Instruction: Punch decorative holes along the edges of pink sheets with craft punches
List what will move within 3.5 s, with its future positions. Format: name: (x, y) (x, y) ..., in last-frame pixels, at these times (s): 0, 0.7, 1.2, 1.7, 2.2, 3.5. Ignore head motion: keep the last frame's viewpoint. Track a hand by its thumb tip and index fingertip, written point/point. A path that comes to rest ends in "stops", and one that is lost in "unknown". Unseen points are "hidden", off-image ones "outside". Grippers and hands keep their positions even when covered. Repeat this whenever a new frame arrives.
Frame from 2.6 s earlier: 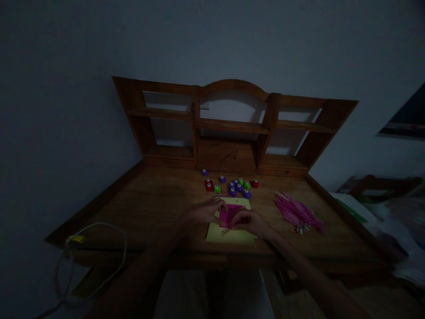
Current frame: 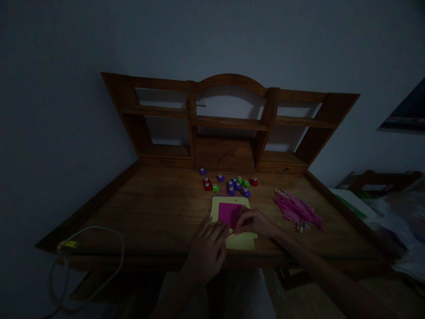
pink paper sheet: (228, 213) (228, 213) (229, 214) (227, 211) (232, 228) (229, 227)
pink hole-punched paper strip: (236, 228) (234, 226) (234, 226) (228, 214) stops
left hand: (225, 243)/(233, 229) (226, 243)/(236, 227) (226, 244)/(235, 228) (221, 226)/(221, 214) (234, 222)/(232, 220) (234, 223)/(232, 223)
right hand: (238, 233)/(237, 232) (238, 230)/(237, 225) (239, 229)/(239, 228) (237, 217)/(236, 212) (240, 220)/(238, 212) (239, 220)/(238, 227)

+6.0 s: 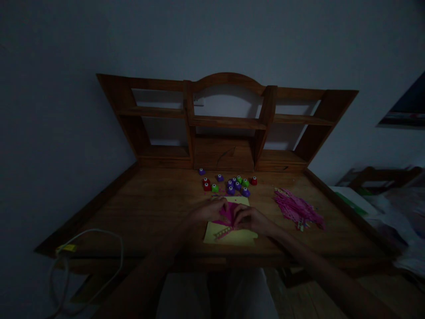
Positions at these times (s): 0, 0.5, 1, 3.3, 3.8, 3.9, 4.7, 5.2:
pink paper sheet: (228, 214) (229, 214) (230, 215) (210, 210) (216, 211) (217, 212) (228, 215) (230, 217)
pink hole-punched paper strip: (223, 232) (229, 238) (301, 196) hidden hidden hidden hidden hidden
right hand: (237, 230)/(235, 228) (242, 237)/(239, 233) (304, 203)/(302, 200) (248, 241)/(243, 220) (235, 233)/(227, 219) (242, 220)/(237, 209) (241, 221)/(236, 221) (241, 236)/(238, 230)

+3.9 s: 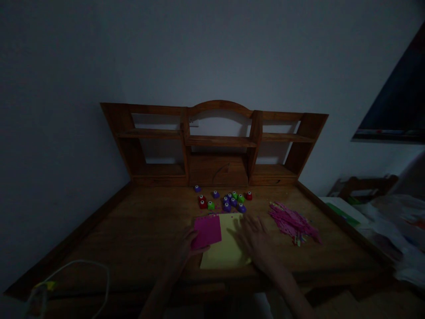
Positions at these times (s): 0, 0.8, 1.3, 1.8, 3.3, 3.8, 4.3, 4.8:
pink paper sheet: (214, 231) (225, 234) (228, 236) stops
right hand: (239, 238)/(234, 227) (238, 240)/(233, 240) (239, 256)/(236, 250) (240, 247)/(237, 249) (240, 245)/(241, 245) (240, 246)/(240, 246) (241, 260)/(230, 251) (245, 265)/(233, 255)

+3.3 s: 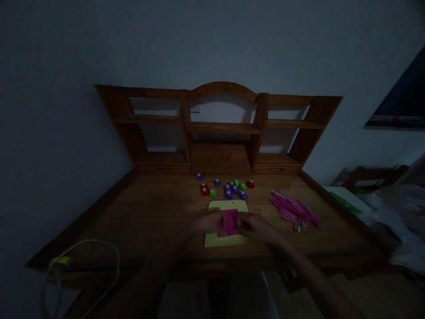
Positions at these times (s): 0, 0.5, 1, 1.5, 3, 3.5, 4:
right hand: (241, 230)/(242, 230) (241, 231)/(241, 230) (241, 243)/(230, 234) (245, 248)/(234, 238) (248, 255)/(237, 237) (246, 256)/(235, 237) (255, 253)/(244, 239)

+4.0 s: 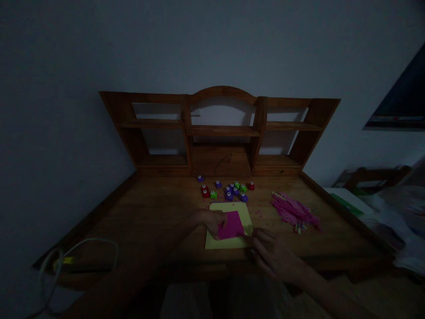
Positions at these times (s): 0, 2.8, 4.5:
left hand: (214, 240)/(223, 229) (221, 230)/(225, 223) (219, 235)/(223, 226)
right hand: (255, 254)/(244, 241) (218, 242)/(219, 242) (230, 250)/(226, 244)

